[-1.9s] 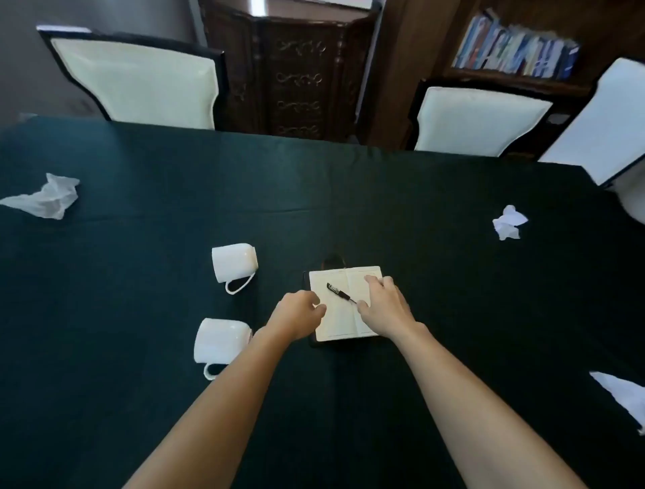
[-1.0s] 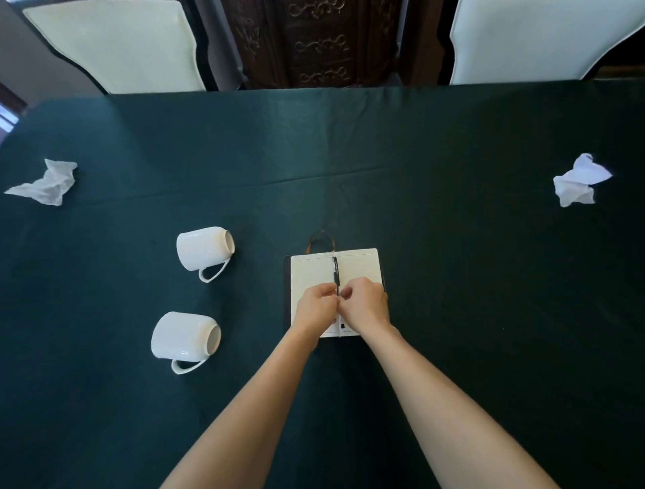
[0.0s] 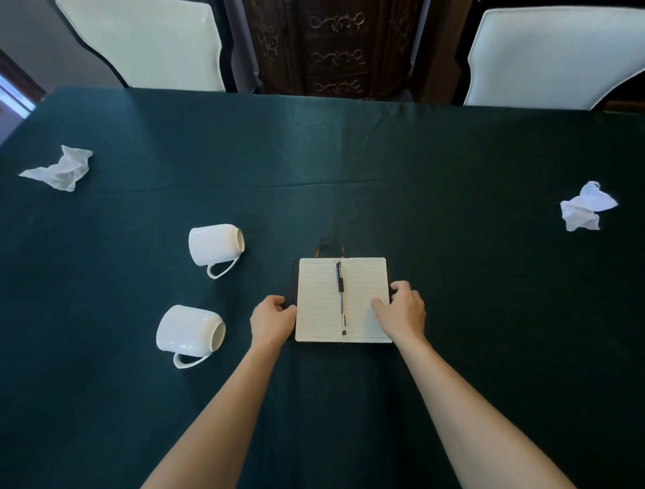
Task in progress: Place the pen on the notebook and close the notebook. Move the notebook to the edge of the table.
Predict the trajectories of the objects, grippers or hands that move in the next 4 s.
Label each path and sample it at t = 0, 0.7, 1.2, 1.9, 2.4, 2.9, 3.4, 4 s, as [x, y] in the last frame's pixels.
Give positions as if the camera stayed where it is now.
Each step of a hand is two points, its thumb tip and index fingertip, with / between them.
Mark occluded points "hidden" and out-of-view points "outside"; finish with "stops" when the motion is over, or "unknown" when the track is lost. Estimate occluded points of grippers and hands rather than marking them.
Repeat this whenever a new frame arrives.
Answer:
brown notebook: [342, 299] [345, 298] [366, 293] [360, 292] [350, 307] [316, 392] outside hidden
left hand: [292, 307]/[282, 298] [306, 295]/[301, 288] [372, 292]/[359, 286] [375, 308]/[367, 296] [326, 312]/[321, 303] [289, 321]/[299, 291] outside unknown
right hand: [378, 298]/[392, 288] [383, 296]/[394, 286] [382, 288]/[388, 279] [376, 296]/[381, 290] [373, 318]/[374, 310] [331, 456]/[344, 416] outside unknown

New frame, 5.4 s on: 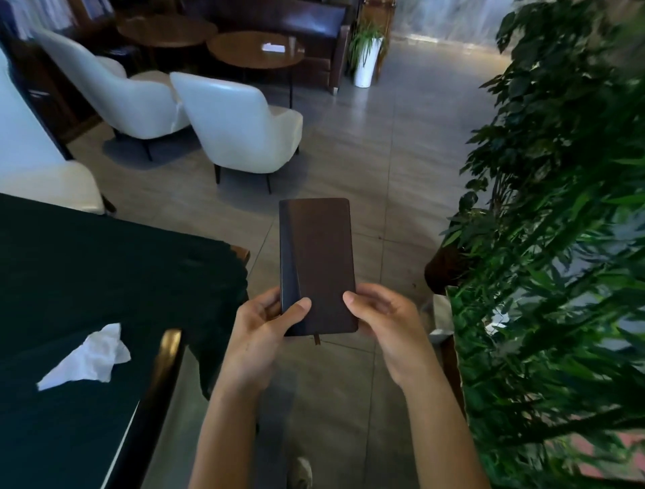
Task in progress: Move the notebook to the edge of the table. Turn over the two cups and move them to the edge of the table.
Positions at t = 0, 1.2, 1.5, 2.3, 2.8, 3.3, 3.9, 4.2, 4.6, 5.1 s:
brown notebook: [317, 266] [248, 184] [182, 201] [149, 237] [157, 236] [160, 245] [160, 245] [160, 245] hidden hidden
left hand: [306, 302]/[309, 286] [249, 227]/[252, 231] [197, 238]/[194, 243] [175, 268]/[170, 283] [184, 270]/[182, 284] [206, 274]/[204, 289] [35, 326]/outside unknown
right hand: [346, 295]/[345, 287] [260, 211]/[256, 211] [208, 224]/[205, 227] [185, 253]/[183, 253] [199, 251]/[197, 249] [221, 244]/[215, 245] [55, 288]/[8, 277] outside unknown

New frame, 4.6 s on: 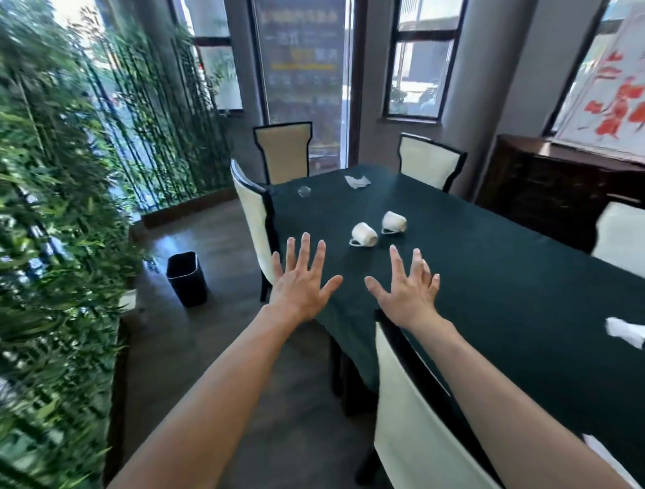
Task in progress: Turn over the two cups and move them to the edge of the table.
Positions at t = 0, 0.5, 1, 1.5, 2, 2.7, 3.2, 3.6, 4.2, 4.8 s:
white cup: [365, 235] [365, 235] [365, 235] [365, 235] [364, 230] [365, 224] [356, 221] [347, 226] stops
left hand: [339, 275]/[319, 239] [312, 239]/[298, 217] [334, 217]/[322, 206] [338, 220]/[335, 232] [355, 221]/[355, 233] [358, 215]/[363, 225] [351, 214]/[355, 219] [341, 219]/[345, 225] [344, 218]/[345, 228] [386, 205]/[387, 214]
right hand: [369, 276]/[396, 247] [340, 240]/[361, 220] [352, 216]/[369, 205] [356, 229]/[371, 218] [354, 235]/[371, 224] [355, 226]/[373, 221] [346, 224]/[362, 217] [339, 229]/[353, 222] [350, 237]/[362, 225] [390, 223]/[402, 209]

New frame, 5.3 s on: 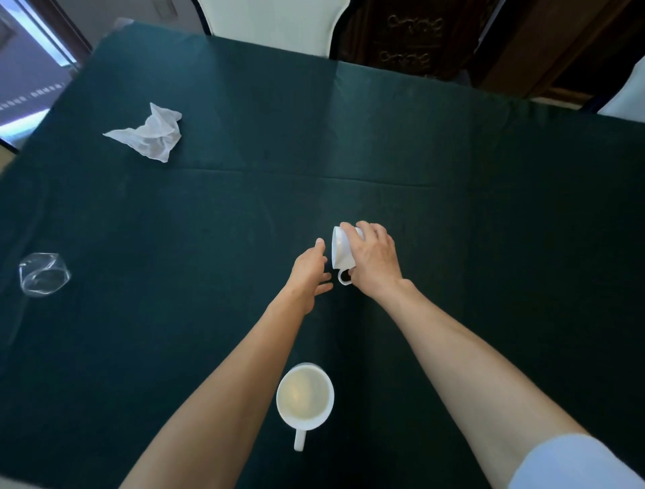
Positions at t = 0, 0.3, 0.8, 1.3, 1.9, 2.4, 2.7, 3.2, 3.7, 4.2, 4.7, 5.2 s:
white cup: [305, 396] [305, 396] [305, 396] [305, 396] [305, 396] [305, 396] [304, 399] [303, 409] outside hidden hidden outside
white cup: [348, 247] [358, 250] [391, 320] [364, 400] [370, 413] [370, 412] [368, 419] [369, 428] outside hidden hidden outside
left hand: [321, 241]/[323, 250] [326, 247]/[332, 255] [371, 340]/[379, 331] [363, 466]/[361, 425] [365, 474]/[361, 431] [271, 448]/[277, 437] [300, 448]/[302, 432] [305, 444]/[320, 462] outside unknown
right hand: [356, 272]/[348, 225] [355, 280]/[367, 231] [376, 359]/[405, 301] [354, 439]/[369, 374] [354, 450]/[375, 384] [387, 453]/[389, 436] [356, 459]/[352, 453] [360, 457]/[345, 464] outside unknown

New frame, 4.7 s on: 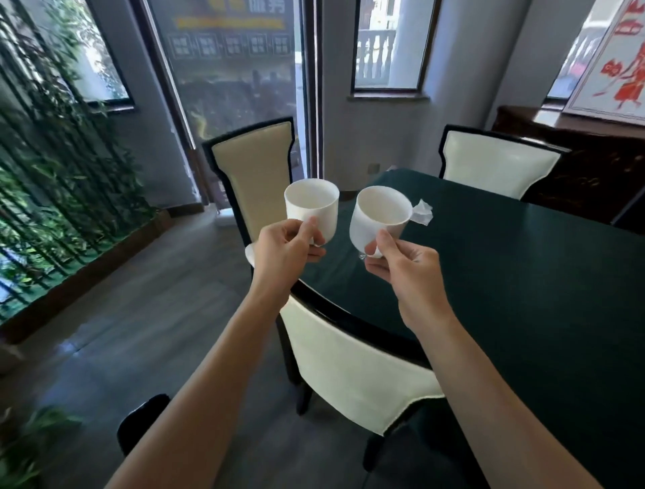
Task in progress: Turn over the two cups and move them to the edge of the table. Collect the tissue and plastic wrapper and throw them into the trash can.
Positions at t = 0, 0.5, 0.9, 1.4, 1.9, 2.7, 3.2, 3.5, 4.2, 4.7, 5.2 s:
white cup: [311, 209] [294, 197] [305, 202] [309, 231] [316, 239] [314, 248] stops
white cup: [380, 218] [348, 207] [345, 216] [344, 252] [344, 255] [342, 263] stops
clear plastic wrapper: [371, 255] [371, 255] [371, 255] [371, 255] [371, 255] [371, 255] [371, 255] [371, 255] [372, 255] [384, 239] [386, 231]
left hand: [311, 217]/[321, 241] [291, 202]/[297, 221] [298, 205]/[303, 220] [301, 235]/[301, 245] [311, 247]/[311, 256] [308, 259]/[309, 266] [298, 249]/[299, 253] [319, 225]/[320, 228] [367, 253]/[370, 244] [378, 240]/[386, 231] [382, 225]/[384, 227]
right hand: [382, 232]/[367, 250] [347, 213]/[338, 229] [343, 218]/[336, 229] [339, 256]/[332, 262] [336, 259]/[328, 264] [330, 270]/[324, 275] [334, 269]/[336, 280] [368, 254]/[373, 255] [365, 257]/[392, 245] [379, 228]/[388, 231] [398, 206]/[398, 217]

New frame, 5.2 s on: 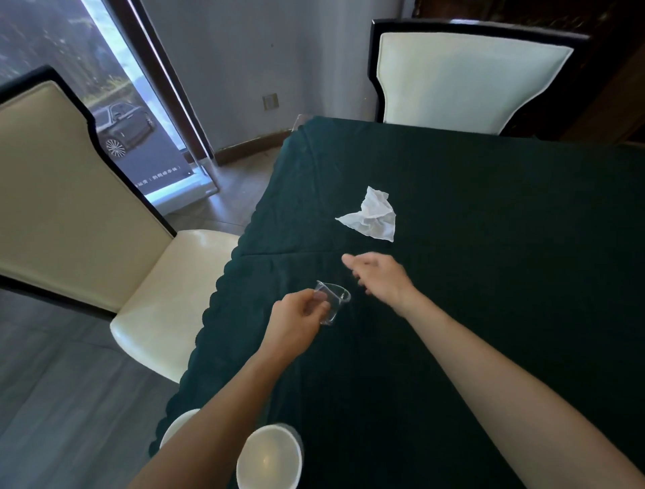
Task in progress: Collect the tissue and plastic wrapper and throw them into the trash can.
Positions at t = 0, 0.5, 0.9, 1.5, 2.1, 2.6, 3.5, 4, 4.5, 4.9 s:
clear plastic wrapper: [332, 300] [315, 284] [301, 278] [353, 356] outside hidden hidden hidden hidden hidden
crumpled white tissue: [372, 216] [369, 208] [345, 246] [339, 335] outside hidden hidden hidden hidden hidden
left hand: [324, 304]/[328, 303] [310, 285]/[314, 284] [296, 281]/[302, 278] [317, 358]/[331, 367] outside unknown
right hand: [342, 257]/[347, 269] [351, 224]/[360, 229] [348, 235]/[356, 248] [347, 341]/[332, 318] outside unknown

